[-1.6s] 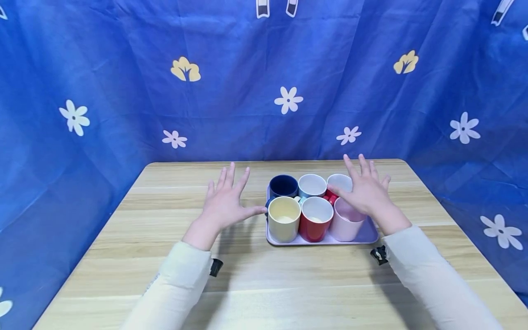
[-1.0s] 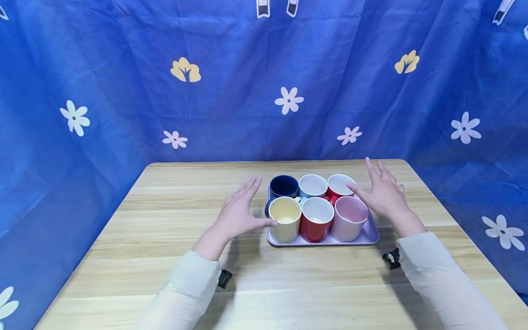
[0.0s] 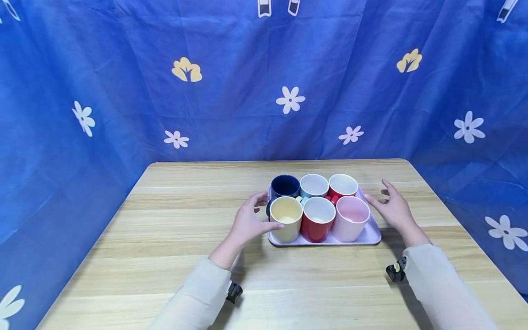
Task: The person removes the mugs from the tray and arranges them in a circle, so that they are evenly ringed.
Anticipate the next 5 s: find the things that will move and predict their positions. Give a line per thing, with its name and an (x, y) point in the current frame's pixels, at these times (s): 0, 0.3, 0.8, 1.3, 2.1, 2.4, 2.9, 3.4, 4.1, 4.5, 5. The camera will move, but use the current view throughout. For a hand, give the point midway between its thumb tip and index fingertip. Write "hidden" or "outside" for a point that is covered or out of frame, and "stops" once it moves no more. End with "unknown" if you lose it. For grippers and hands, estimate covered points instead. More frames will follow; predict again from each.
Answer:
pale yellow mug: (285, 219) (285, 219) (285, 219) (286, 219) (286, 218) (286, 218) (285, 215) (285, 205) (273, 185) (252, 184) (237, 190)
left hand: (262, 209) (263, 211) (266, 214) (270, 215) (272, 215) (272, 214) (272, 211) (272, 198) (259, 177) (238, 176) (223, 182)
right hand: (363, 186) (364, 192) (361, 205) (358, 210) stops

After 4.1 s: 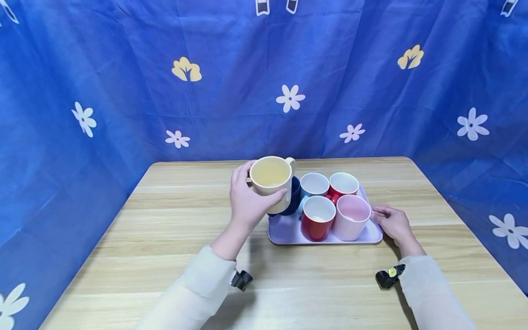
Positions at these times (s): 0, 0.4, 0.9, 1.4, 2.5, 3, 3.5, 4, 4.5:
pale yellow mug: (271, 184) (251, 184) (236, 189) (226, 187) (219, 177) (222, 179) stops
left hand: (258, 176) (237, 176) (222, 181) (212, 180) (204, 170) (208, 171) (206, 173) (205, 176) (203, 177)

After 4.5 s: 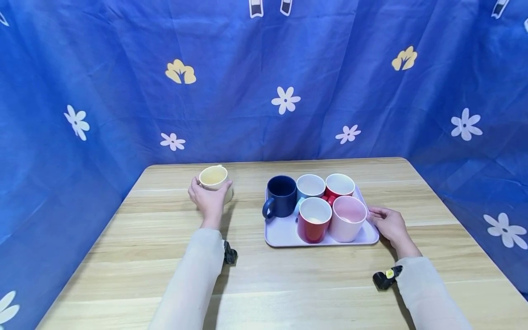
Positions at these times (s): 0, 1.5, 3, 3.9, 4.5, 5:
red mug with white interior: (314, 221) (314, 221) (314, 219) (313, 219) (313, 214) (312, 200)
left hand: (198, 179) (234, 189) (299, 213) (302, 213) (301, 206) (300, 191)

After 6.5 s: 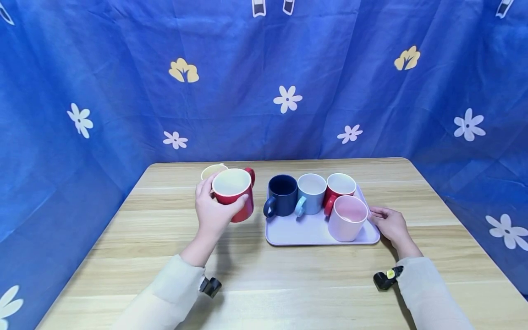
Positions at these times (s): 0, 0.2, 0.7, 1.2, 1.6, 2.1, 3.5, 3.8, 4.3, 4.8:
red mug with white interior: (233, 194) (224, 202) (202, 213) (186, 215) (178, 208) (176, 200) (187, 195) stops
left hand: (219, 185) (209, 192) (186, 203) (169, 205) (159, 198) (155, 189) (167, 184) unknown

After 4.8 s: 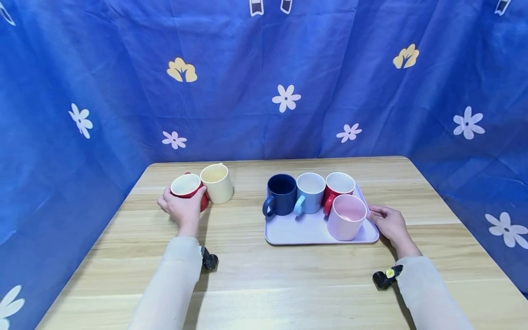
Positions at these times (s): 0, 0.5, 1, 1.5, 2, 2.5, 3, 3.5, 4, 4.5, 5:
left hand: (172, 186) (168, 186) (171, 188) (198, 191) (238, 189) (273, 186) (304, 194) (323, 207) (335, 214) (340, 214) (340, 215)

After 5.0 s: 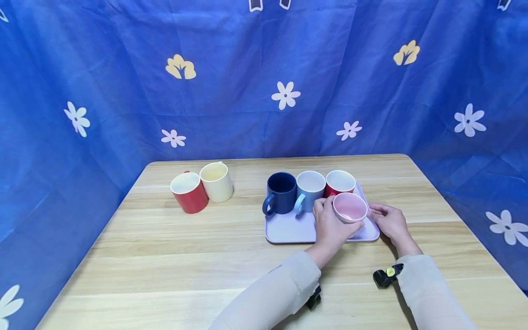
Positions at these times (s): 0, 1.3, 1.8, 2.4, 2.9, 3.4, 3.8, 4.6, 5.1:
pink mug: (348, 214) (348, 202) (332, 187) (291, 169) (257, 165) (243, 176) (241, 185) (240, 189) (239, 191)
left hand: (338, 211) (336, 197) (319, 182) (278, 162) (242, 156) (227, 168) (226, 176) (226, 182) (224, 183)

